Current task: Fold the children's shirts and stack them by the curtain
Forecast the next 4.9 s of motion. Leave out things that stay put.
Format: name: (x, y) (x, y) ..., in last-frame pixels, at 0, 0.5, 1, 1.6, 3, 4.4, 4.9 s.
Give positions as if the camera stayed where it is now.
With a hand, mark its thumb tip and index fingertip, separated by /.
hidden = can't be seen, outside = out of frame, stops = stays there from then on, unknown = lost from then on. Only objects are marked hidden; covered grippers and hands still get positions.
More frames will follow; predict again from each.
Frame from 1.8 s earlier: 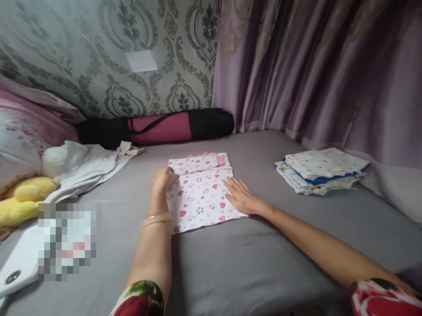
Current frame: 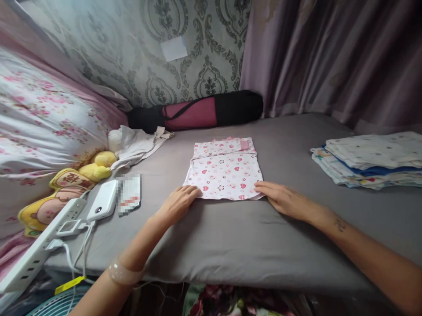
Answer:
white child's shirt with pink heart print: (224, 170) (223, 167) (224, 169) (224, 161) (224, 157) stops
left hand: (191, 199)/(203, 194) (183, 187)/(189, 186) (177, 194)/(186, 189) (189, 159)/(187, 162) (194, 148)/(192, 156) (221, 160)/(219, 151) (221, 159)/(221, 152)
right hand: (267, 194)/(252, 191) (271, 187)/(255, 185) (284, 191)/(261, 188) (263, 157)/(258, 156) (254, 142)/(254, 148) (224, 157)/(221, 148) (224, 157)/(221, 150)

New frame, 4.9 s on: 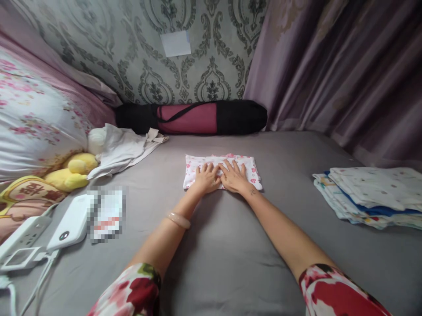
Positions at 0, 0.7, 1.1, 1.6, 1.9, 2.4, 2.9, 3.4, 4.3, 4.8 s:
left hand: (219, 176)/(219, 166) (216, 167)/(215, 160) (218, 167)/(212, 158) (215, 166)/(209, 158) (208, 167)/(202, 159) (202, 166)/(196, 160) (200, 163)/(196, 158) (198, 163)/(198, 161) (186, 163)/(189, 156) (186, 163)/(190, 156)
right hand: (223, 174)/(220, 164) (220, 170)/(219, 160) (224, 169)/(224, 159) (227, 167)/(228, 158) (233, 166)/(237, 158) (240, 164)/(245, 157) (239, 165)/(243, 156) (236, 167)/(239, 157) (209, 167)/(212, 157) (199, 167)/(203, 157)

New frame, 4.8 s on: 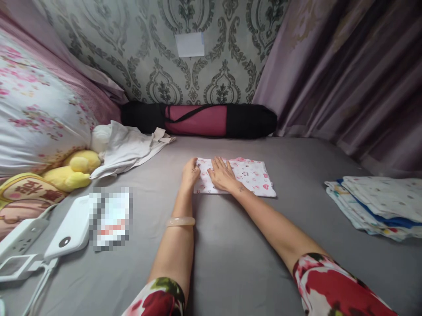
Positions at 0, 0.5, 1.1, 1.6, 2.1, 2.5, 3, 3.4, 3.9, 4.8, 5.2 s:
white child's shirt with pink heart print: (233, 176) (234, 176) (233, 177) (234, 177) (234, 177) (234, 177) (232, 178) (231, 178) (239, 174) (245, 204) (240, 201)
left hand: (195, 165)/(199, 158) (192, 159)/(194, 153) (189, 160)/(189, 154) (193, 160)/(195, 154) (212, 167)/(216, 163) (219, 170)/(215, 162) (212, 164)/(212, 163) (209, 163)/(210, 162) (212, 160)/(211, 157) (209, 218)/(213, 213) (235, 198)/(235, 187)
right hand: (210, 170)/(213, 160) (204, 170)/(206, 160) (195, 172)/(196, 163) (200, 173)/(203, 163) (224, 173)/(227, 164) (253, 166)/(254, 160) (255, 165)/(254, 161) (253, 166)/(251, 161) (268, 163)/(263, 160) (294, 224)/(274, 218) (243, 201)/(237, 185)

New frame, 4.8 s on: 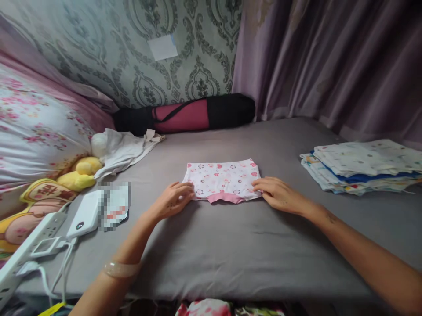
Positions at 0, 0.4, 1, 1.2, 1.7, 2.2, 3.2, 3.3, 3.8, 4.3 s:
left hand: (191, 195)/(196, 192) (215, 178)/(216, 170) (216, 174)/(215, 166) (218, 174)/(218, 166) (223, 178)/(221, 168) (228, 187)/(222, 172) (188, 179)/(189, 172) (186, 179)/(188, 172) (175, 177)/(178, 170) (173, 177)/(176, 170)
right hand: (264, 191)/(249, 190) (222, 179)/(218, 168) (220, 175)/(218, 166) (226, 173)/(223, 164) (228, 174)/(227, 165) (238, 172)/(239, 163) (219, 184)/(221, 171) (214, 182)/(216, 170) (194, 179)/(199, 168) (180, 177)/(185, 166)

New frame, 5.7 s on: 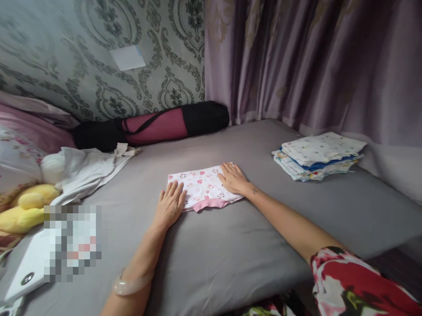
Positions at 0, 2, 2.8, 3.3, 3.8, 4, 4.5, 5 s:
white child's shirt with pink heart print: (204, 188) (242, 169) (335, 129) (320, 142) (312, 150) (320, 147) (317, 146) (324, 146)
left hand: (184, 193)/(183, 184) (209, 157)/(205, 151) (304, 133)/(301, 125) unknown
right hand: (219, 174)/(222, 165) (268, 162)/(271, 161) (367, 124)/(359, 121) (364, 127)/(358, 120) (361, 141)/(355, 138) (357, 139)/(352, 138) (343, 138)/(341, 142) (305, 143)/(309, 138)

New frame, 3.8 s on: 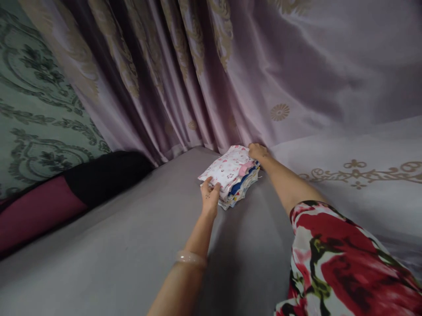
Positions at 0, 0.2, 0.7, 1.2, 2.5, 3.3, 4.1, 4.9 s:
white child's shirt with pink heart print: (229, 168) (228, 168) (227, 167) (230, 166) (191, 185) hidden hidden hidden
plain white child's shirt: outside outside outside outside outside outside outside (29, 301)
right hand: (252, 151)/(249, 149) (249, 150)/(247, 149) (242, 152)/(244, 153) (218, 166)/(221, 160) (137, 261)/(134, 242) outside outside (70, 233)/(86, 215)

